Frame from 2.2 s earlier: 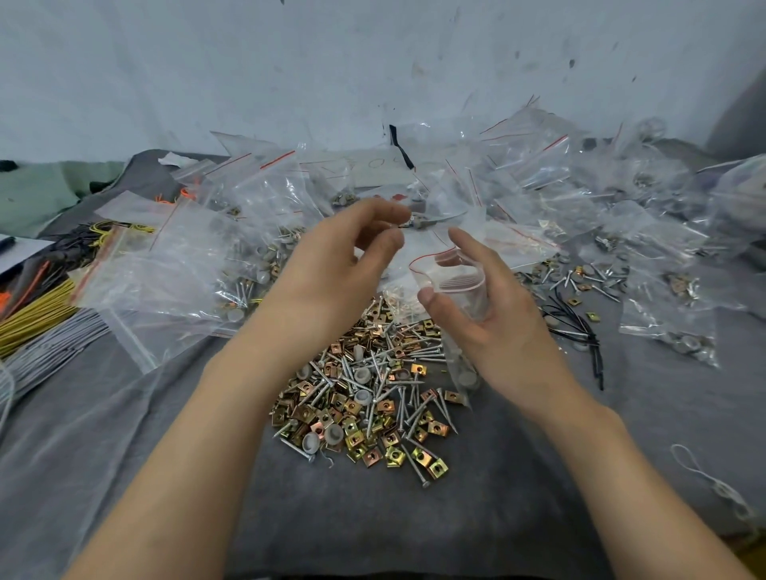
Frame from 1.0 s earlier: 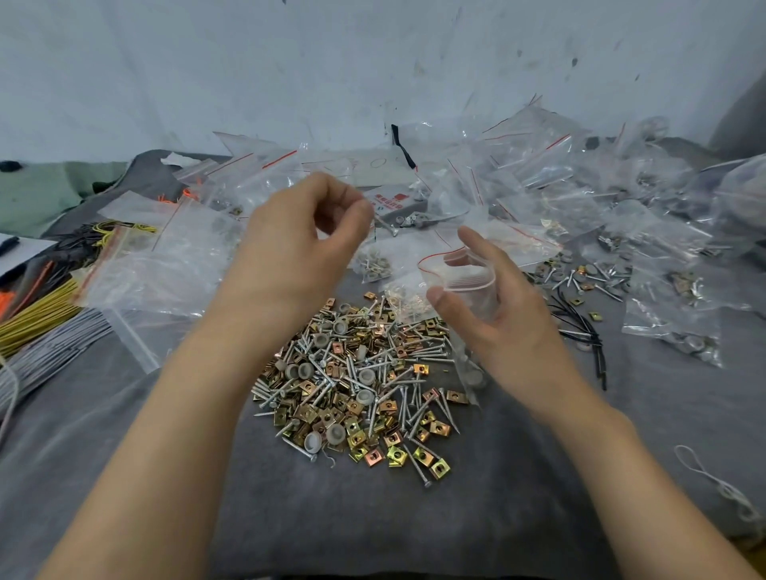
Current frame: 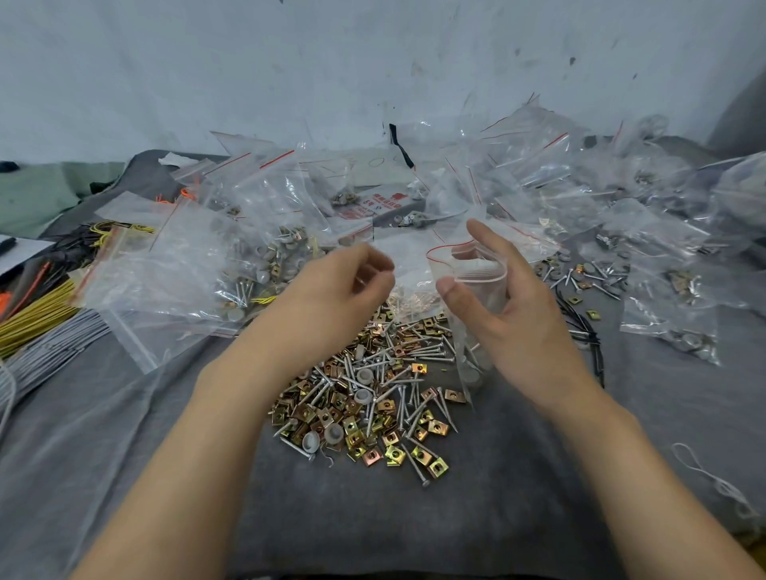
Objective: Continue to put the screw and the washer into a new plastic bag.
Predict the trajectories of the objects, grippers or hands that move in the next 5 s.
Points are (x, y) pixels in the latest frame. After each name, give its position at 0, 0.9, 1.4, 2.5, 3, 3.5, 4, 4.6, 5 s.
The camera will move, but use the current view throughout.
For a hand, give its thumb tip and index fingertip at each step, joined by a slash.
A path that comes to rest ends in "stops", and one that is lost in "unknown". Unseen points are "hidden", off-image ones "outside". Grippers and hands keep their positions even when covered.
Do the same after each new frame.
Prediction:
clear zip bag with red seal: (470, 313) (479, 311) (474, 315) (475, 314) (485, 312) (490, 312) (480, 316) (471, 319) (489, 309)
left hand: (393, 273)/(398, 268) (383, 351)/(386, 347) (391, 225)/(401, 216) (397, 248)/(401, 247) (394, 346)/(404, 337) (377, 343)/(403, 329) (398, 254)/(399, 257) (438, 232)/(443, 226) (387, 261)/(390, 259)
right hand: (445, 280)/(466, 218) (456, 273)/(478, 214) (447, 282)/(470, 219) (450, 277)/(471, 218) (463, 272)/(483, 214) (470, 267)/(491, 212) (454, 279)/(477, 219) (440, 285)/(460, 226) (470, 266)/(490, 206)

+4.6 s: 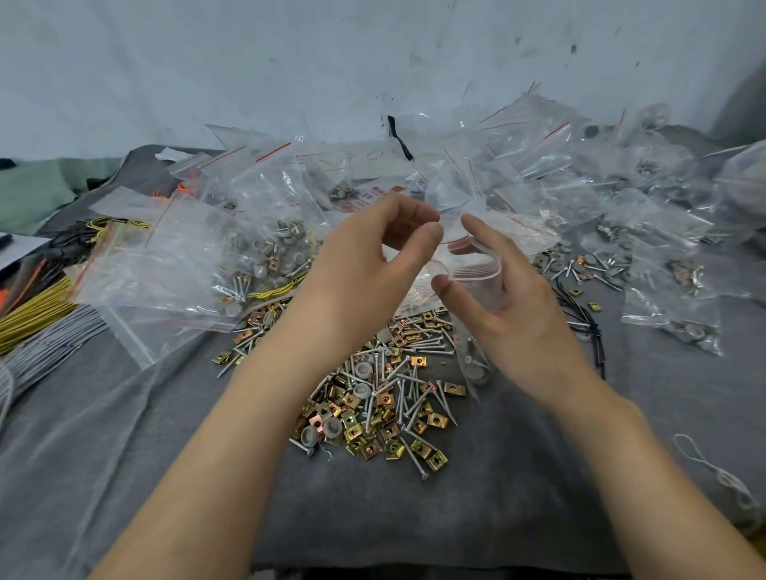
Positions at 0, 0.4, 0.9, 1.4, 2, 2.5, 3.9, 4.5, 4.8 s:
clear zip bag with red seal: (470, 311) (489, 301) (498, 289) (487, 304) (488, 302) (493, 301) (499, 302) (469, 323) (468, 324)
left hand: (436, 223)/(442, 217) (385, 254)/(388, 251) (381, 291)/(380, 292) (366, 320)/(374, 300) (394, 332)/(394, 307) (381, 322)/(381, 316) (380, 295)/(385, 287) (408, 273)/(422, 266) (414, 271)/(435, 262)
right hand: (438, 277)/(459, 217) (469, 257)/(489, 197) (486, 245)/(510, 194) (462, 272)/(497, 201) (463, 277)/(501, 202) (470, 274)/(506, 202) (477, 273)/(516, 201) (431, 303)/(427, 262) (425, 298)/(433, 239)

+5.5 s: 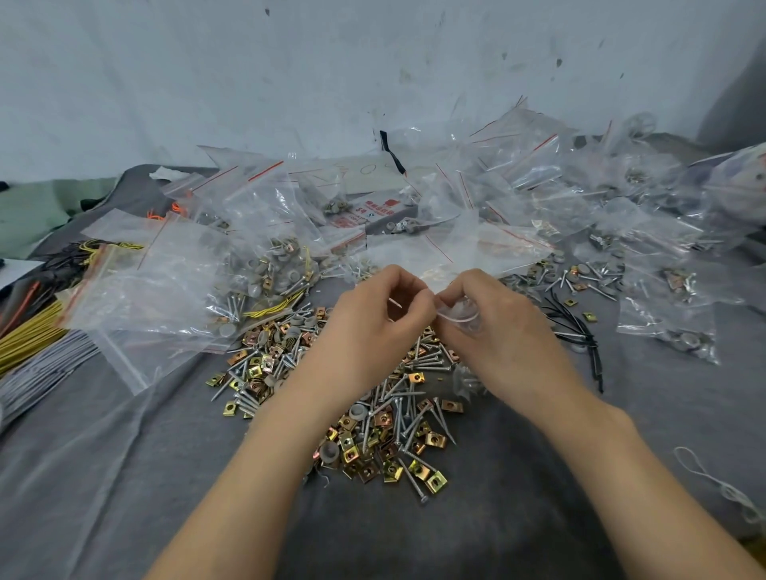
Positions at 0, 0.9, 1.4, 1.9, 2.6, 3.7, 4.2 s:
clear zip bag with red seal: (462, 347) (469, 346) (486, 342) (480, 341) (481, 344) (474, 330) (478, 332)
square brass clip washer: hidden hidden (453, 284) hidden hidden (459, 253) hidden
left hand: (431, 293)/(430, 303) (436, 293)/(430, 291) (391, 251)/(408, 253) (466, 268)/(481, 262) (455, 280)/(451, 278) (456, 253)/(471, 243) (419, 238)/(431, 222)
right hand: (430, 316)/(441, 310) (435, 305)/(429, 309) (444, 296)/(450, 295) (436, 296)/(441, 277) (449, 294)/(445, 279) (432, 311)/(491, 216) (436, 312)/(492, 221)

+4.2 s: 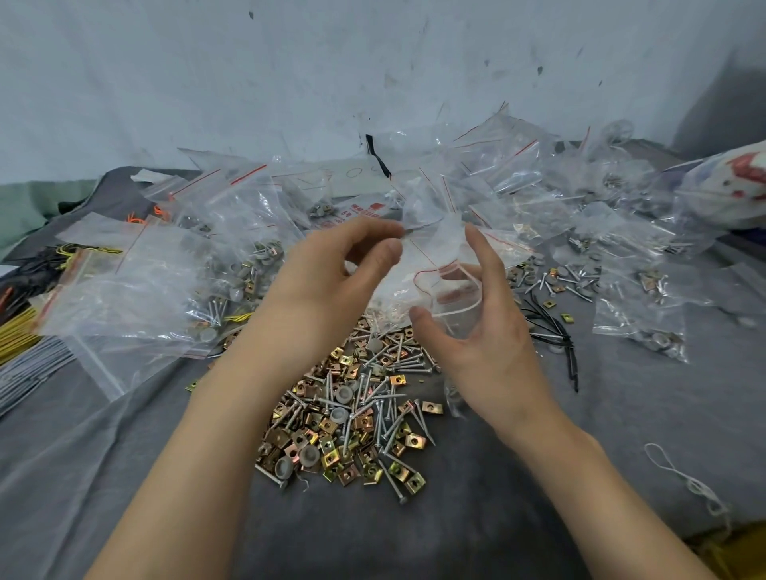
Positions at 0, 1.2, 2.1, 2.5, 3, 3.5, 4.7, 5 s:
clear zip bag with red seal: (454, 334) (482, 313) (464, 325) (464, 326) (462, 323) (465, 325) (472, 320) (474, 321)
square brass clip washer: hidden hidden (381, 300) (375, 290) (367, 278) hidden hidden hidden
left hand: (396, 242)/(407, 227) (355, 333)/(365, 321) (379, 300)/(392, 288) (353, 317)/(361, 310) (365, 278)/(374, 269) (447, 247)/(461, 228) (355, 343)/(358, 340) (348, 332)/(343, 340)
right hand: (413, 315)/(467, 226) (459, 287)/(511, 206) (436, 299)/(439, 244) (438, 302)/(437, 256) (435, 308)/(454, 236) (430, 310)/(467, 227) (445, 301)/(482, 221) (448, 302)/(485, 222)

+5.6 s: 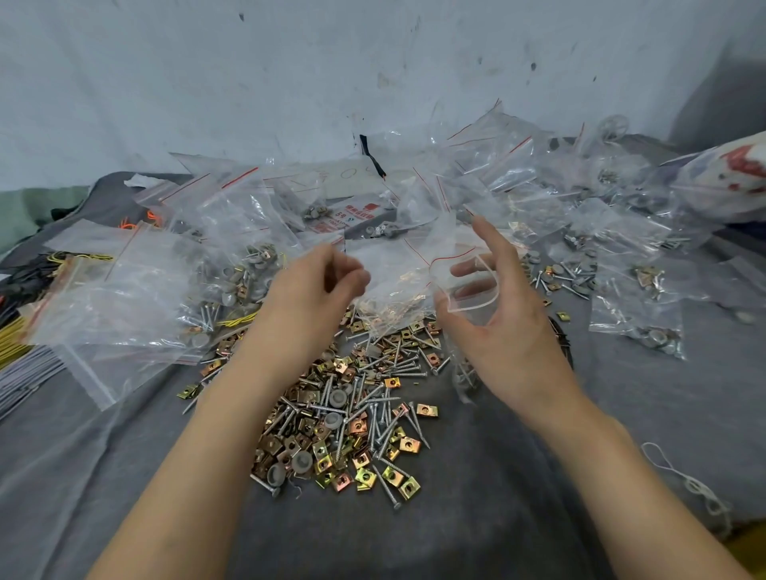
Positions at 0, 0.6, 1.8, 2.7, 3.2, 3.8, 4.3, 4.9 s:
clear zip bag with red seal: (466, 323) (464, 325) (464, 323) (467, 323) (465, 321) (465, 326) (477, 317) (490, 312)
left hand: (367, 270)/(364, 275) (436, 239)/(451, 225) (349, 363)/(350, 352) (347, 289)/(334, 325) (360, 276)/(363, 285) (460, 248)/(474, 221) (377, 281)/(378, 273) (372, 362)/(363, 357)
right hand: (436, 306)/(472, 219) (436, 305)/(472, 220) (437, 302)/(471, 221) (439, 302)/(476, 219) (438, 303)/(474, 221) (437, 303)/(472, 220) (454, 285)/(491, 214) (470, 273)/(501, 212)

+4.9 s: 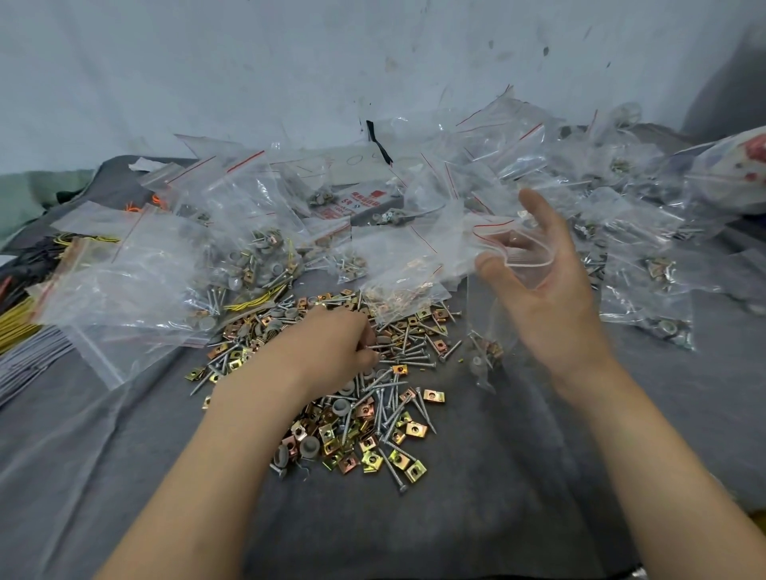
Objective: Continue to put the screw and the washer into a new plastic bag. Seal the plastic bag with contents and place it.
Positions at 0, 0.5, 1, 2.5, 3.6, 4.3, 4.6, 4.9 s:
clear zip bag with red seal: (499, 299) (500, 301) (498, 302) (496, 296) (469, 243) (454, 299) (442, 310) (445, 309)
left hand: (379, 348)/(370, 343) (359, 327)/(365, 325) (363, 282)/(378, 282) (447, 224)/(454, 218) (425, 245)/(434, 248) (400, 248)/(406, 244) (399, 262)/(410, 262) (404, 262)/(409, 267)
right hand: (480, 259)/(514, 197) (478, 261)/(513, 198) (473, 264)/(509, 198) (476, 249)/(503, 182) (502, 221)/(482, 223) (481, 250)/(456, 250) (470, 251)/(455, 246) (473, 248)/(460, 244)

